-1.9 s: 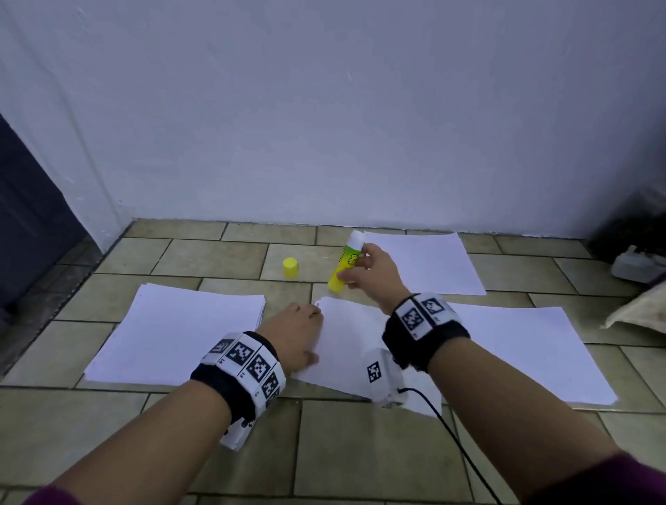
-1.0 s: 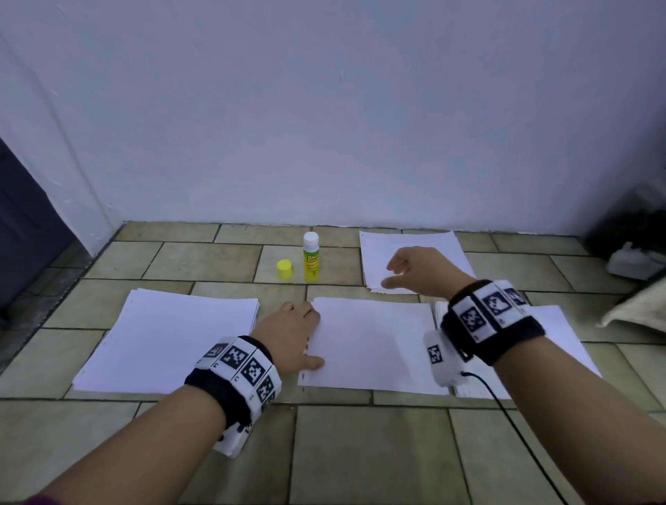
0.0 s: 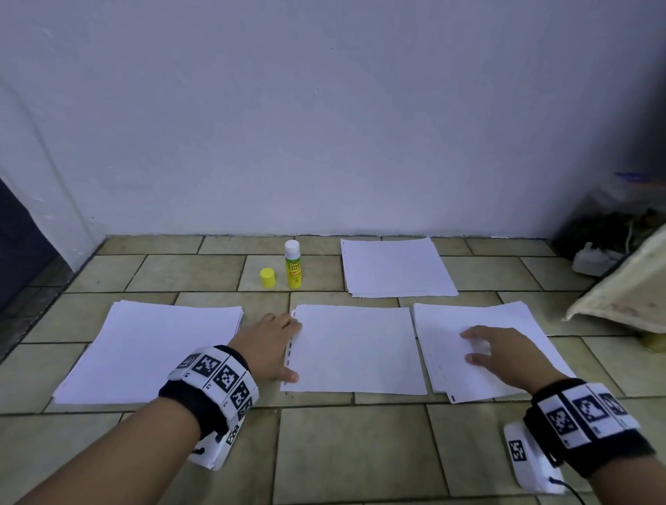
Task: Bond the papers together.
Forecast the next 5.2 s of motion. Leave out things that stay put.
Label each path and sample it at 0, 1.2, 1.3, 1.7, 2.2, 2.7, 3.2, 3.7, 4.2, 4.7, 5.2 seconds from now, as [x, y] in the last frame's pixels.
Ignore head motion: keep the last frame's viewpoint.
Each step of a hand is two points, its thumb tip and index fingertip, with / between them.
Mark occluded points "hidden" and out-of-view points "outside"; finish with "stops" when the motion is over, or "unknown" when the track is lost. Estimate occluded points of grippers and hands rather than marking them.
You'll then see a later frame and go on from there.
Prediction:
white perforated paper sheet: [354, 349] [352, 350] [328, 357] [335, 384] [333, 387] [330, 388] hidden hidden hidden hidden hidden
white perforated paper sheet: [487, 349] [431, 333] [386, 344] [354, 346] [354, 346] [351, 348] stops
left hand: [302, 373]/[304, 321] [302, 389]/[303, 319] [301, 389]/[302, 320] [300, 391]/[302, 327] [301, 390]/[302, 326] [302, 392]/[297, 318] [289, 384]/[296, 319] [287, 388]/[295, 320] [288, 389]/[294, 318] [298, 379]/[293, 322] [291, 382]/[299, 312]
right hand: [459, 357]/[459, 328] [398, 325]/[399, 328] [356, 337]/[359, 336] [310, 349]/[338, 332] [308, 348]/[339, 336] [305, 353]/[330, 322] [309, 382]/[328, 339] [314, 391]/[330, 338] [309, 388]/[328, 340] [322, 371]/[330, 339] [330, 367]/[334, 326]

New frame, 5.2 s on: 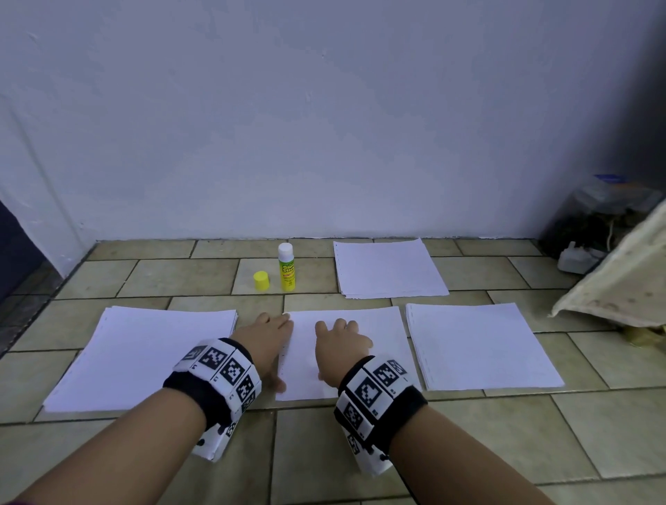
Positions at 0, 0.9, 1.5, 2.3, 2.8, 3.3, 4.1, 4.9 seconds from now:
white perforated paper sheet: [347, 352] [336, 357] [314, 398] [332, 376] [331, 375] [327, 361] [321, 367] [338, 383]
left hand: [287, 384]/[294, 314] [281, 389]/[289, 323] [304, 374]/[304, 346] [301, 375]/[288, 315] [286, 380]/[292, 329] [286, 402]/[279, 318] [254, 410]/[274, 330] [305, 390]/[297, 318]
right hand: [325, 367]/[328, 327] [345, 355]/[375, 320] [305, 362]/[316, 333] [337, 340]/[340, 307] [315, 354]/[320, 334] [308, 362]/[295, 321] [353, 383]/[364, 329] [346, 374]/[357, 320]

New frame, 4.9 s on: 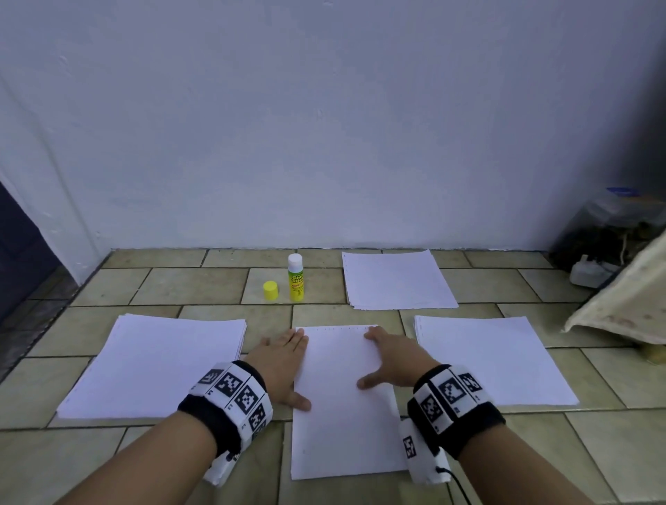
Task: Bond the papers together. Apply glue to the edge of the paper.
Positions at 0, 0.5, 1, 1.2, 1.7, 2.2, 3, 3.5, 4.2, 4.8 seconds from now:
white perforated paper sheet: [346, 396] [329, 389] [333, 386] [333, 386] [334, 375] [399, 278] stops
left hand: [313, 401]/[306, 328] [299, 381]/[279, 359] [296, 409]/[285, 334] [297, 408]/[285, 335] [300, 406]/[284, 335] [297, 412]/[289, 333] [296, 413]/[290, 332] [295, 413]/[289, 332] [251, 373]/[212, 335] [200, 359]/[205, 369]
right hand: [354, 386]/[365, 332] [358, 430]/[357, 362] [370, 415]/[388, 330] [369, 410]/[380, 342] [378, 388]/[369, 350] [447, 289]/[431, 262] [432, 289]/[421, 271] [407, 287]/[425, 256] [405, 430]/[431, 340] [398, 412]/[426, 336]

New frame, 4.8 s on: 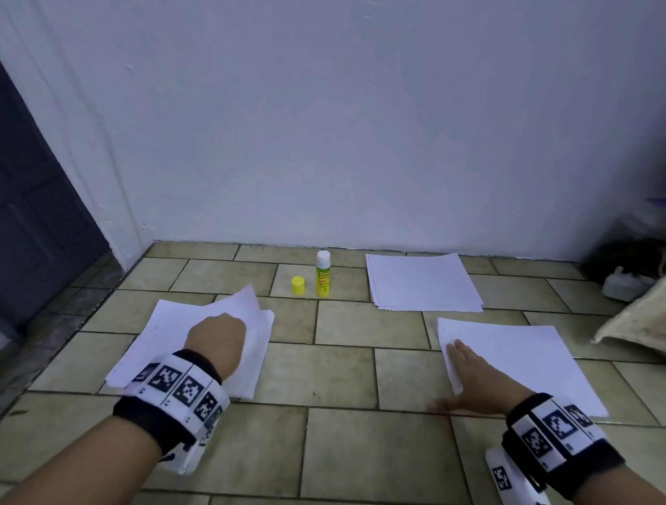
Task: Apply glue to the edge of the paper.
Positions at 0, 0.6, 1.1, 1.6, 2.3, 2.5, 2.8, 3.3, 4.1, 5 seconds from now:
yellow glue stick: [324, 274] [324, 274] [324, 274] [326, 268] [409, 306] [400, 304] [406, 336] [427, 344] [375, 291] [417, 360]
white perforated paper sheet: [193, 338] [339, 353] [345, 357] [340, 359] [347, 359] [347, 359] [348, 359] [343, 366] [349, 376] [352, 373]
left hand: [234, 342]/[238, 351] [349, 370]/[363, 365] [351, 389]/[353, 337] [348, 389]/[353, 339] [368, 393]/[364, 336] [367, 393]/[363, 335] [367, 391]/[360, 337] [318, 371]/[343, 340] [349, 389]/[341, 332] [333, 385]/[345, 340]
right hand: [419, 406]/[448, 338] [456, 355]/[447, 348] [385, 317]/[387, 312] [321, 275]/[326, 266] [406, 311]/[405, 297] [400, 307]/[395, 294] [402, 339]/[396, 326] [424, 355]/[418, 336] [374, 294]/[375, 282] [415, 359]/[404, 343]

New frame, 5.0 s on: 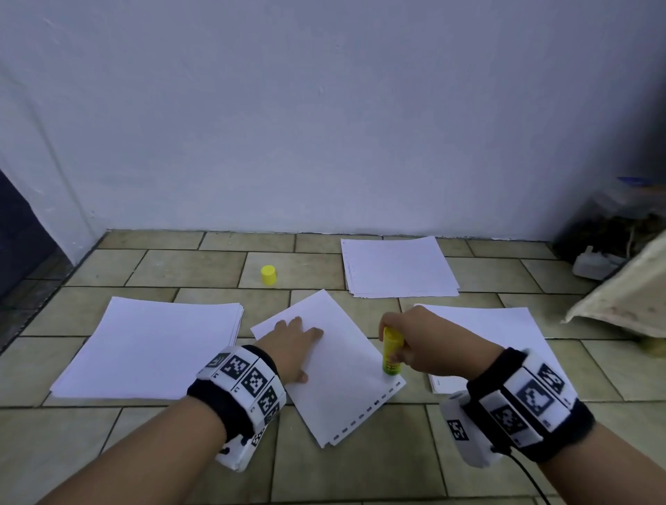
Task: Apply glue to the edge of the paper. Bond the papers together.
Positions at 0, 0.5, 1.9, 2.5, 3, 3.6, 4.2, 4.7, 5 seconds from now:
yellow glue stick: [392, 351] [390, 294] [397, 305] [347, 285] [347, 310] [393, 290] [316, 261] [311, 263] [311, 263]
white perforated paper sheet: [328, 364] [330, 375] [324, 371] [324, 364] [324, 365] [333, 363] [334, 350] [337, 348] [339, 348]
left hand: [307, 379]/[319, 331] [331, 398]/[337, 347] [314, 376]/[325, 333] [326, 366]/[304, 325] [326, 366]/[305, 325] [298, 363]/[301, 324] [291, 365]/[291, 330] [295, 365]/[294, 325] [297, 371]/[297, 318]
right hand: [390, 351]/[379, 334] [387, 293]/[388, 280] [393, 304]/[390, 288] [346, 285]/[343, 272] [349, 307]/[341, 296] [400, 293]/[404, 283] [314, 279]/[318, 267] [317, 284]/[330, 259] [423, 328]/[444, 294]

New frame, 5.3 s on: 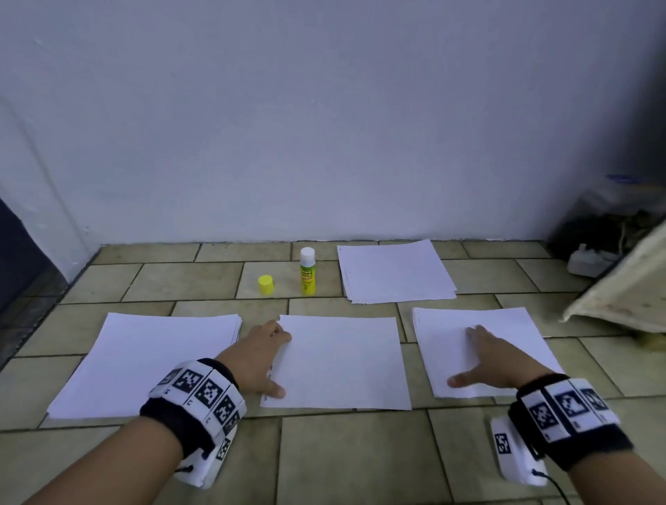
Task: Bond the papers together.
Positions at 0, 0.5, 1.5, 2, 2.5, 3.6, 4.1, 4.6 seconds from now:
white perforated paper sheet: [338, 361] [338, 361] [321, 393] [320, 392] [320, 392] [318, 393] hidden hidden
white perforated paper sheet: [483, 351] [490, 350] [341, 350] [339, 347] [338, 347] [339, 346] [335, 358] [335, 358]
left hand: [292, 389]/[295, 327] [295, 387]/[296, 328] [299, 389]/[296, 333] [300, 389]/[301, 328] [301, 389]/[301, 328] [294, 385]/[295, 328] [249, 361]/[261, 365] [264, 371]/[278, 346]
right hand: [441, 377]/[469, 328] [453, 357]/[469, 326] [300, 351]/[326, 345] [297, 346]/[321, 346] [298, 346]/[322, 342] [293, 357]/[311, 337] [295, 374]/[312, 340] [306, 402]/[315, 344]

